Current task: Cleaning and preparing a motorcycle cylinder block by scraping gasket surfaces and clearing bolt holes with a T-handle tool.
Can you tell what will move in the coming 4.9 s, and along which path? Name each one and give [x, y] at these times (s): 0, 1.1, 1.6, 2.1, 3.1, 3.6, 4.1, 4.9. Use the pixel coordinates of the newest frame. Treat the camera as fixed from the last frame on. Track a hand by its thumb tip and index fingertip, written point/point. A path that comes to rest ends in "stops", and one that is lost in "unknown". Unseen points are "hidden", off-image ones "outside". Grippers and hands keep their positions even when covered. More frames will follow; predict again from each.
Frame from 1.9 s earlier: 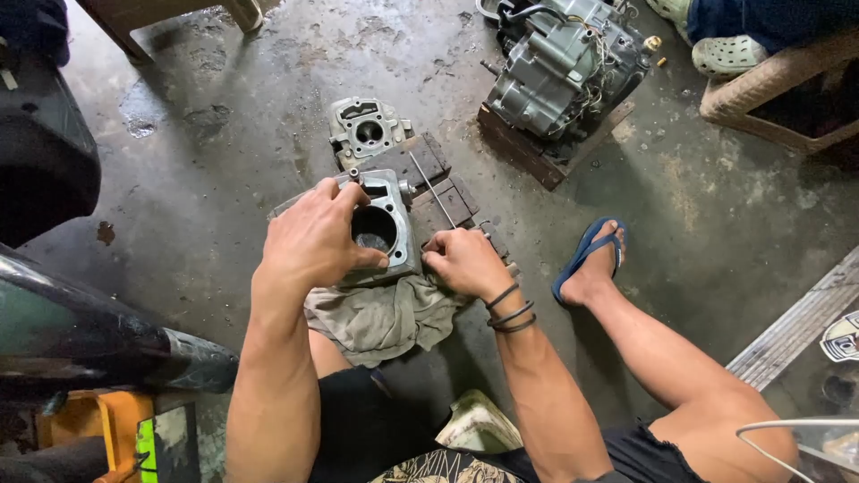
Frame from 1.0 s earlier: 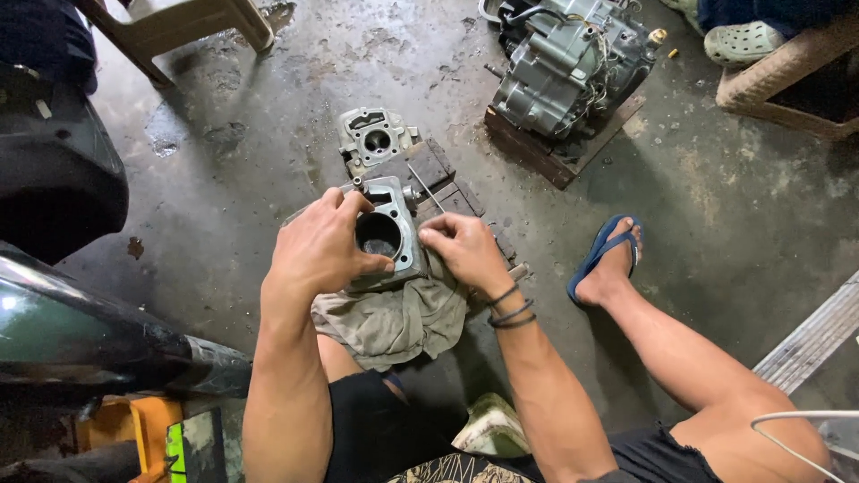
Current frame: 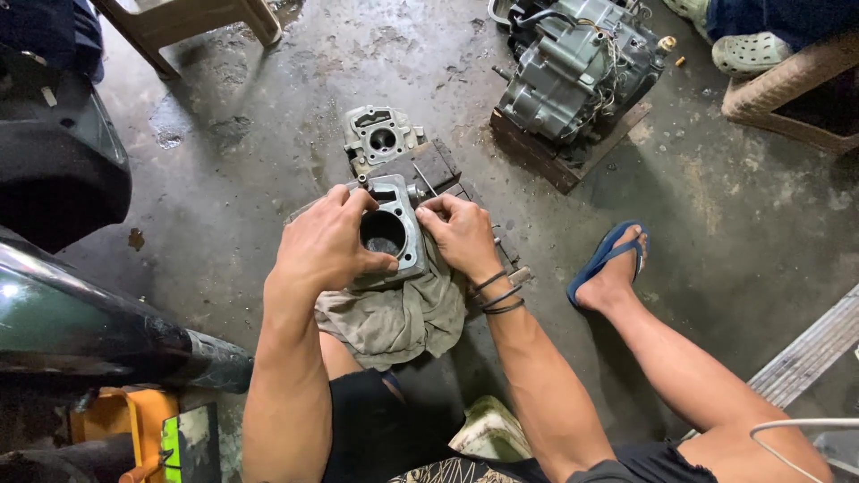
finned metal cylinder block: [378, 232] [384, 231] [383, 233] [378, 236] [335, 243] stops
dirty grey rag: [396, 318] [399, 321] [398, 324] [394, 338] [383, 337] stops
left hand: [392, 266]/[371, 209] [397, 264]/[375, 209] [397, 267]/[376, 210] [405, 264]/[373, 212] [315, 253]/[297, 223] [309, 257]/[295, 228] stops
right hand: [422, 216]/[421, 210] [436, 253]/[433, 247] [433, 253]/[431, 246] [428, 301]/[426, 294] [436, 295]/[436, 291] stops

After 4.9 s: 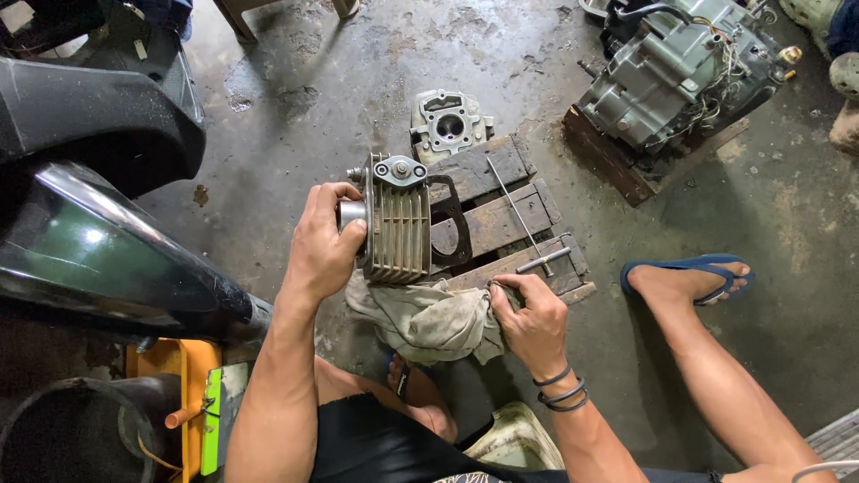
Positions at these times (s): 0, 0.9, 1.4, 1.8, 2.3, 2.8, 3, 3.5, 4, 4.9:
left hand: [366, 226]/[359, 195] [369, 225]/[362, 195] [362, 225]/[358, 195] [357, 203]/[358, 197] [350, 199]/[352, 197] [350, 200]/[352, 196] [350, 200]/[352, 196] [351, 199]/[353, 195] [356, 198]/[357, 196] [358, 198]/[357, 196]

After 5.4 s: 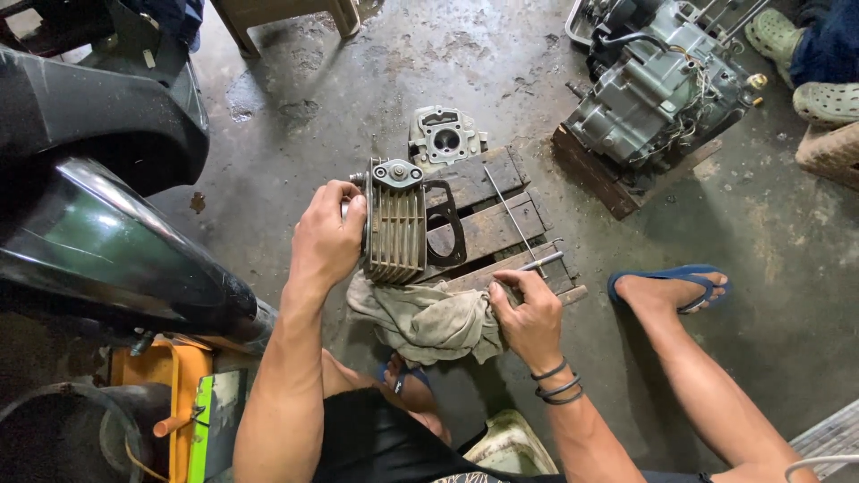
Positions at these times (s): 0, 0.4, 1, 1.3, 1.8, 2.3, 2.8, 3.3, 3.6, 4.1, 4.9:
finned metal cylinder block: [395, 223] [397, 224] [403, 227] [406, 225] [405, 225] [413, 245] [399, 236] stops
metal T-handle tool: [514, 223] [512, 217] [541, 222] [636, 164] [563, 185] [533, 225] [499, 230] [480, 221] [478, 227] [482, 228] [483, 220]
left hand: [363, 202]/[359, 201] [366, 201]/[363, 202] [368, 205]/[366, 203] [370, 202]/[364, 196] [375, 207]/[366, 203] [388, 221]/[383, 214] [372, 207]/[375, 204] [366, 203]/[370, 202] [367, 204]/[370, 201] stops
right hand: [492, 285]/[494, 276] [513, 235]/[523, 222] [534, 221]/[516, 207] [610, 214]/[624, 177] [543, 180]/[522, 180] [505, 218]/[490, 217] [471, 225]/[458, 219] [449, 214]/[438, 211] [447, 216]/[434, 213] [449, 220]/[436, 217] [452, 218]/[441, 222]

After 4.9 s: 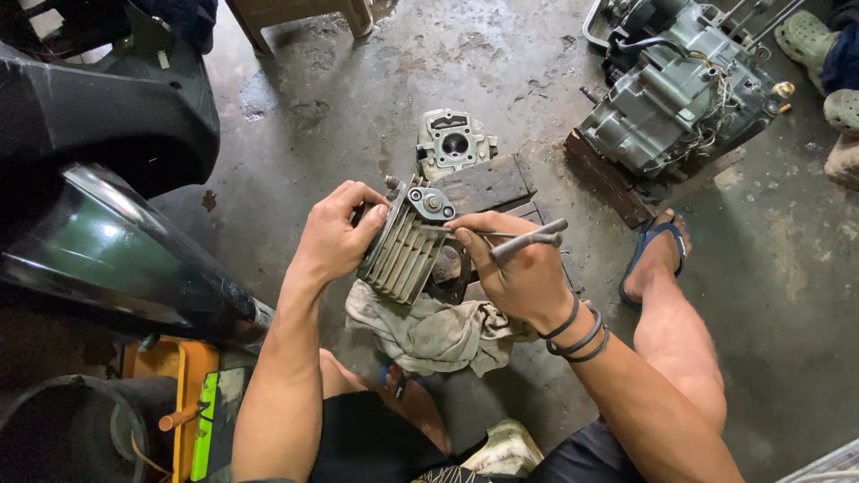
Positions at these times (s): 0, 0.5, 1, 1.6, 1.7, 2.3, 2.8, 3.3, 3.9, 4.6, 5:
left hand: [384, 213]/[385, 207] [386, 213]/[387, 208] [386, 213]/[387, 209] [391, 218]/[389, 213] [392, 218]/[390, 213] [392, 216]/[390, 212] [392, 216]/[390, 212] [396, 219]/[394, 211] [401, 220]/[397, 213] [392, 215]/[392, 208] [391, 214]/[392, 207]

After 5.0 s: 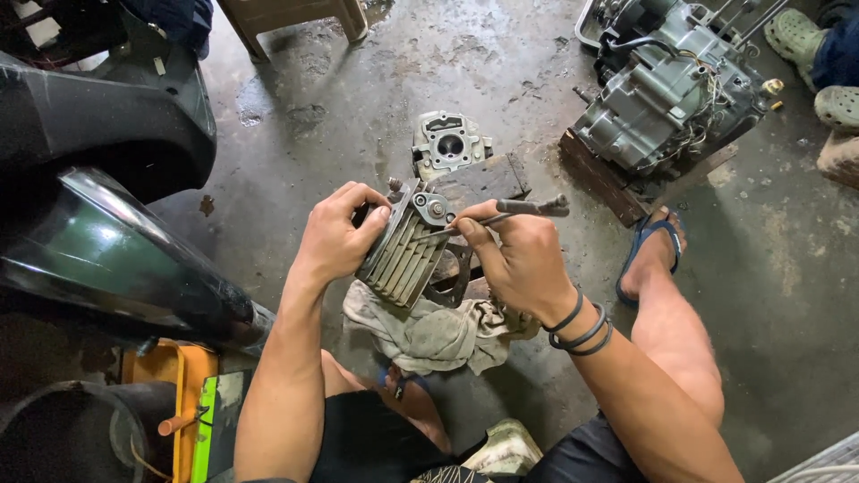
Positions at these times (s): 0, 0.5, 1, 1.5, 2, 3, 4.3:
metal T-handle tool: [491, 220] [492, 228] [484, 253] [473, 268] [469, 283] [467, 282] [490, 239]
right hand: [467, 222]/[458, 228] [463, 223]/[457, 225] [449, 235]/[447, 230] [452, 247]/[447, 240] [455, 250]/[448, 241] [451, 260]/[442, 249] [457, 233]/[456, 230]

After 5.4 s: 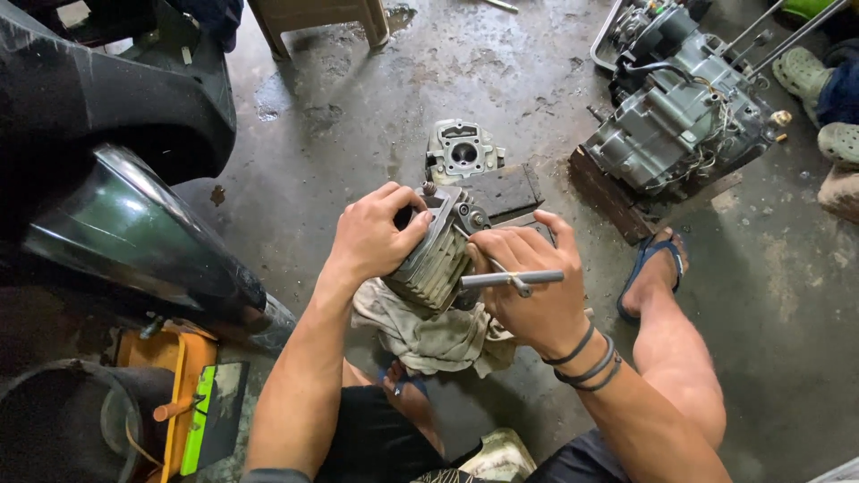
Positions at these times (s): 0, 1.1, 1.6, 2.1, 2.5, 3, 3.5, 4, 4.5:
metal T-handle tool: [493, 262] [513, 222] [517, 219] [513, 227] [519, 232] [529, 222] [529, 231] stops
right hand: [471, 243]/[472, 239] [473, 215]/[469, 223] [475, 219]/[470, 223] [476, 222]/[469, 225] [477, 224]/[471, 226] [485, 222]/[477, 226] stops

